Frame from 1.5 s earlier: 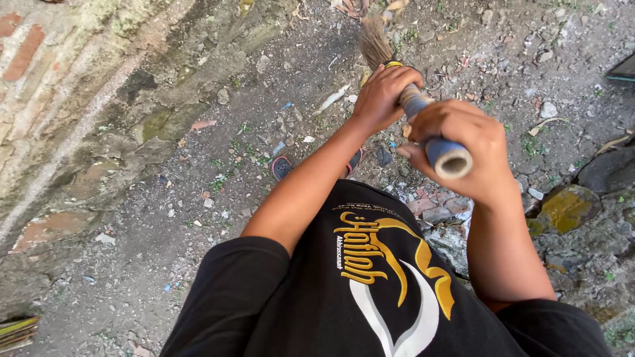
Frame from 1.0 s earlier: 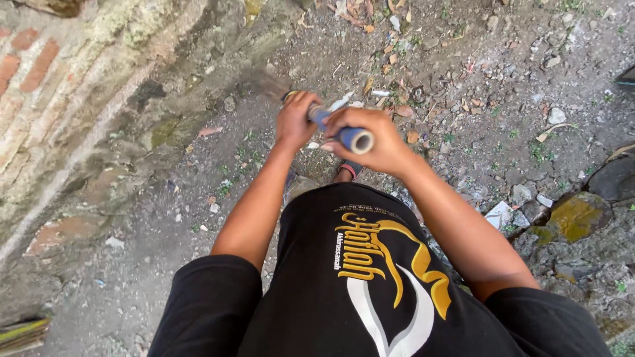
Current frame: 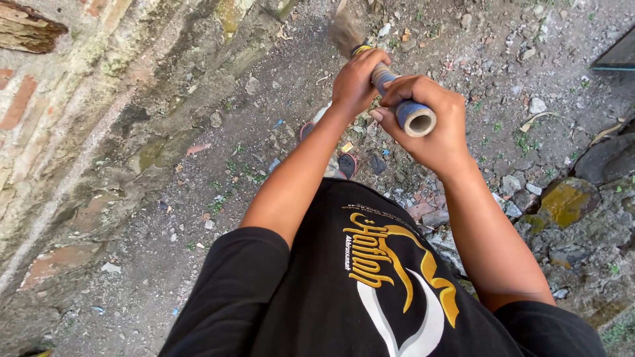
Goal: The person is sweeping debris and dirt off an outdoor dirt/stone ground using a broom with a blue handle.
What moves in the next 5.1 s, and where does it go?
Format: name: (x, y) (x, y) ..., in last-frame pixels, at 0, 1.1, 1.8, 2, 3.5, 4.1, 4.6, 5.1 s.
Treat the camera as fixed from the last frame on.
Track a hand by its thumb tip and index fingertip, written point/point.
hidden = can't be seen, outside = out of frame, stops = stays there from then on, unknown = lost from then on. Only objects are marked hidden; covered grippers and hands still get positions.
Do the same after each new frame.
stick broom with blue handle: (381, 75) outside outside outside outside outside outside outside
left hand: (381, 76)/(386, 60) outside outside outside outside outside outside outside
right hand: (374, 114)/(392, 103) outside outside outside outside outside outside outside

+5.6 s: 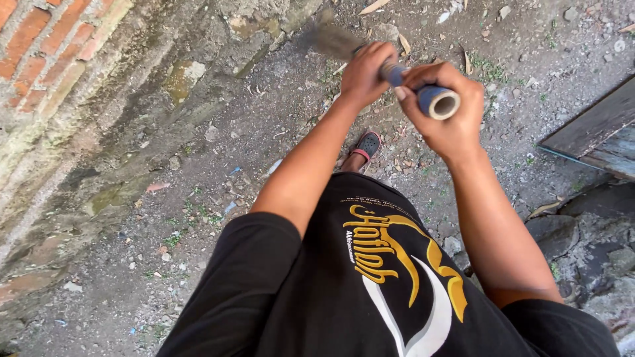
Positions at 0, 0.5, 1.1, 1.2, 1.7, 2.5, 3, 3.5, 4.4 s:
stick broom with blue handle: (389, 71) (444, 83) (431, 87) (457, 74) (544, 65) outside outside outside (351, 78)
left hand: (398, 73)/(390, 59) (438, 88)/(442, 72) (424, 97)/(424, 81) (452, 80)/(451, 68) (520, 75)/(535, 56) (534, 17)/outside outside outside (324, 102)/(349, 114)
right hand: (399, 91)/(413, 87) (496, 104)/(517, 100) (467, 102)/(482, 94) (487, 92)/(509, 86) (606, 92)/outside outside outside outside (346, 28)/(349, 51)

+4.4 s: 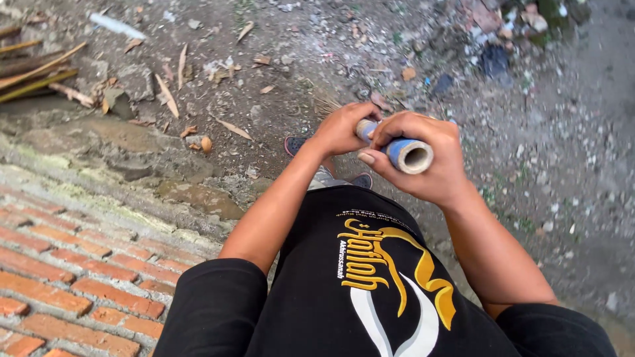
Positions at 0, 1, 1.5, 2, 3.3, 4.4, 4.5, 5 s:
stick broom with blue handle: (366, 130) (390, 177) (411, 189) (524, 235) (474, 199) (415, 93) (417, 85) (535, 107)
left hand: (375, 142)/(376, 117) (374, 172)/(380, 161) (385, 187)/(391, 172) (499, 232)/(509, 218) (445, 191)/(455, 180) (394, 98)/(399, 90) (393, 94)/(396, 84) (504, 127)/(516, 113)
right hand: (365, 152)/(381, 142) (395, 216)/(405, 208) (465, 247)/(470, 236) (538, 274)/(557, 270) (508, 256)/(520, 243) (466, 126)/(473, 115) (466, 121)/(474, 110) (561, 126)/(586, 117)

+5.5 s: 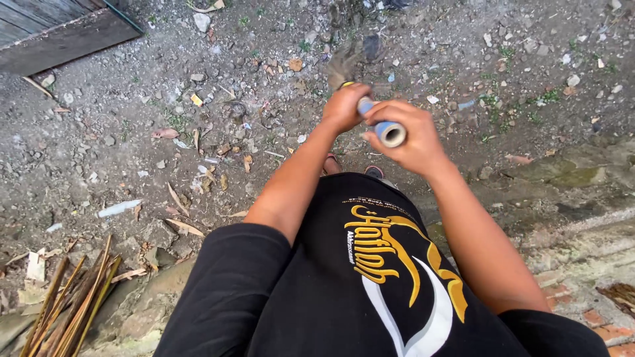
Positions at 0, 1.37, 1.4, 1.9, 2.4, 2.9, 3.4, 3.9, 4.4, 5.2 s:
stick broom with blue handle: (365, 105) (409, 27) (405, 23) (289, 13) outside outside outside outside outside outside
left hand: (369, 111)/(370, 95) (410, 39)/(416, 24) (406, 37)/(412, 22) (299, 33)/(293, 19) outside outside outside outside outside outside
right hand: (366, 138)/(373, 121) (398, 27)/(414, 12) (395, 24)/(410, 8) outside outside outside outside outside outside outside

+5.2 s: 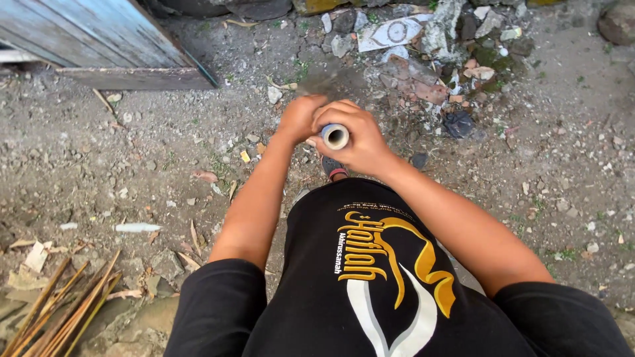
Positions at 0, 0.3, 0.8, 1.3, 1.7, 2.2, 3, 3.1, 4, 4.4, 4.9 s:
stick broom with blue handle: (326, 123) (271, 125) (345, 104) (369, 85) (289, 91) (306, 28) (304, 37) (304, 30) outside outside outside
left hand: (328, 118)/(325, 109) (279, 128)/(275, 120) (351, 111)/(351, 95) (383, 96)/(379, 80) (301, 101)/(296, 90) (323, 44)/(312, 32) (310, 55)/(303, 46) (306, 52)/(302, 41) (281, 1)/outside outside outside
right hand: (312, 142)/(319, 128) (284, 146)/(285, 133) (352, 137)/(359, 118) (354, 112)/(364, 95) (287, 112)/(287, 97) (315, 34)/(311, 15) (328, 31)/(319, 16) (333, 17)/outside outside outside outside

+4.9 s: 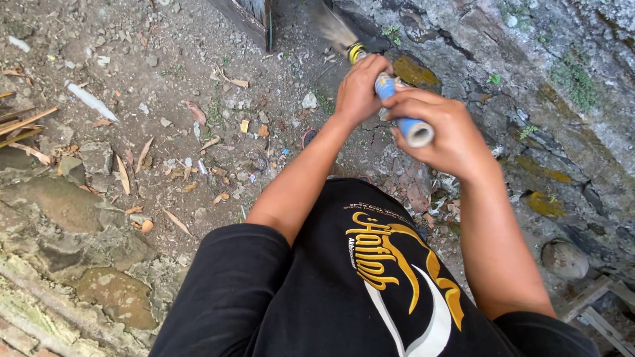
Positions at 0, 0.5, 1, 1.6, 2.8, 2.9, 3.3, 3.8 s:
stick broom with blue handle: (384, 85) (363, 113) (399, 143) (304, 163) (237, 102) (211, 89) (134, 35) (101, 14)
left hand: (390, 88)/(386, 70) (360, 118)/(362, 104) (397, 141)/(399, 125) (311, 153)/(305, 146) (259, 92)/(266, 88) (233, 80)/(239, 78) (168, 42)/(169, 34) (147, 34)/(144, 16)
right hand: (394, 134)/(392, 118) (389, 140)/(389, 125) (417, 194)/(417, 178) (313, 206)/(307, 194) (196, 124)/(200, 105) (164, 106)/(166, 88) (71, 40)/(69, 20) (51, 15)/outside

